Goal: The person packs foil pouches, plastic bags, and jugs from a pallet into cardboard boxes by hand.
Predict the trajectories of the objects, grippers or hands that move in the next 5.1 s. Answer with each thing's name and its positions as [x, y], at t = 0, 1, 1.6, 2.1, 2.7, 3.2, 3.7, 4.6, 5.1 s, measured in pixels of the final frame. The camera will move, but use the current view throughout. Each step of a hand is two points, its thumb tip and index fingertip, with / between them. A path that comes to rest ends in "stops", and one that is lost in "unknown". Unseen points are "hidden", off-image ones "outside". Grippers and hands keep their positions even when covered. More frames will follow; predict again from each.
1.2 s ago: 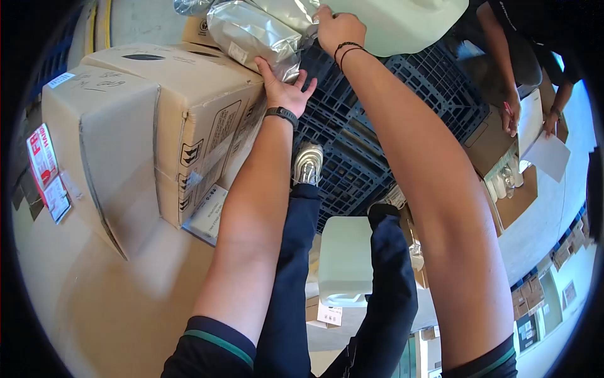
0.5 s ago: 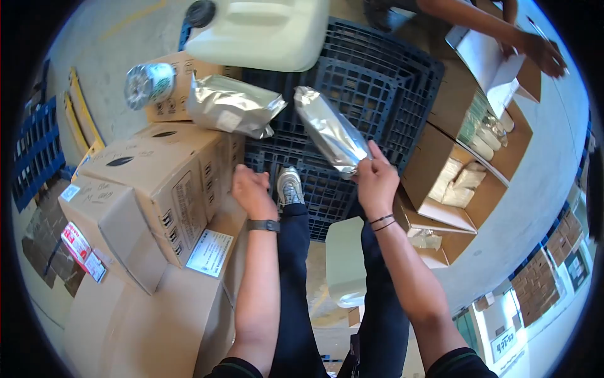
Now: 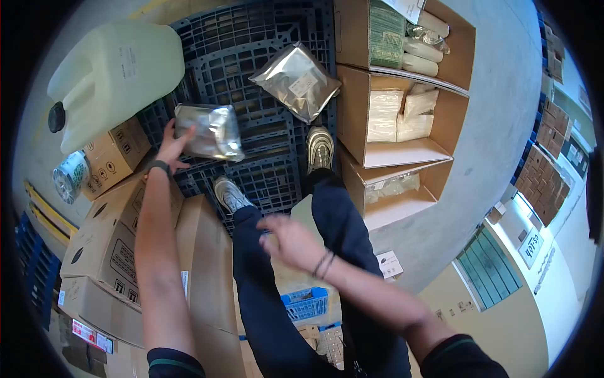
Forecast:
silver foil pouch: [209, 132] [230, 142] [251, 123] stops
green-printed plastic film roll: [72, 176] [72, 176] [72, 176] [71, 168] [112, 177] [203, 104] [221, 52] [214, 58] [214, 58]
left hand: [196, 126]/[174, 120] [245, 147]/[235, 157] [39, 142]/[45, 149] [75, 171]/[64, 171] [107, 175]/[90, 175] [202, 123]/[182, 87] [205, 82]/[223, 51] [198, 342]/[200, 330] [213, 352]/[210, 332]
right hand: [265, 235]/[263, 223] [264, 244]/[264, 236] [255, 258]/[254, 250] [238, 243]/[235, 234] [245, 226]/[240, 221] [255, 220]/[248, 214] [269, 220]/[258, 212] [407, 280]/[403, 277] [390, 326]/[387, 318]

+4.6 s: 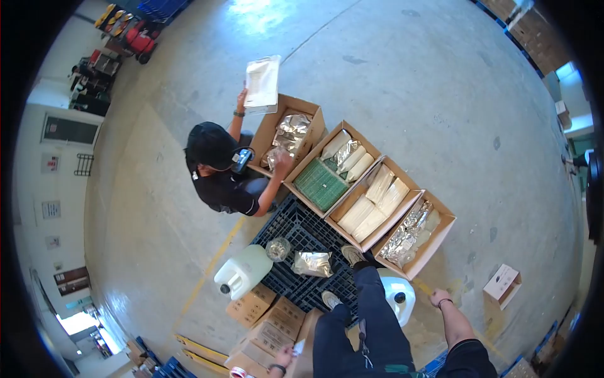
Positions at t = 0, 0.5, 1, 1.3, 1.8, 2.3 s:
left hand: [292, 349]/[294, 345] [290, 342]/[291, 336] [273, 334]/[275, 329] [284, 333]/[285, 325] [271, 339]/[274, 335] [299, 334]/[299, 329]
right hand: [429, 294]/[431, 294] [408, 330]/[405, 326] [420, 350]/[419, 347] [421, 354]/[420, 350] [402, 352]/[400, 348] [378, 303]/[380, 294]

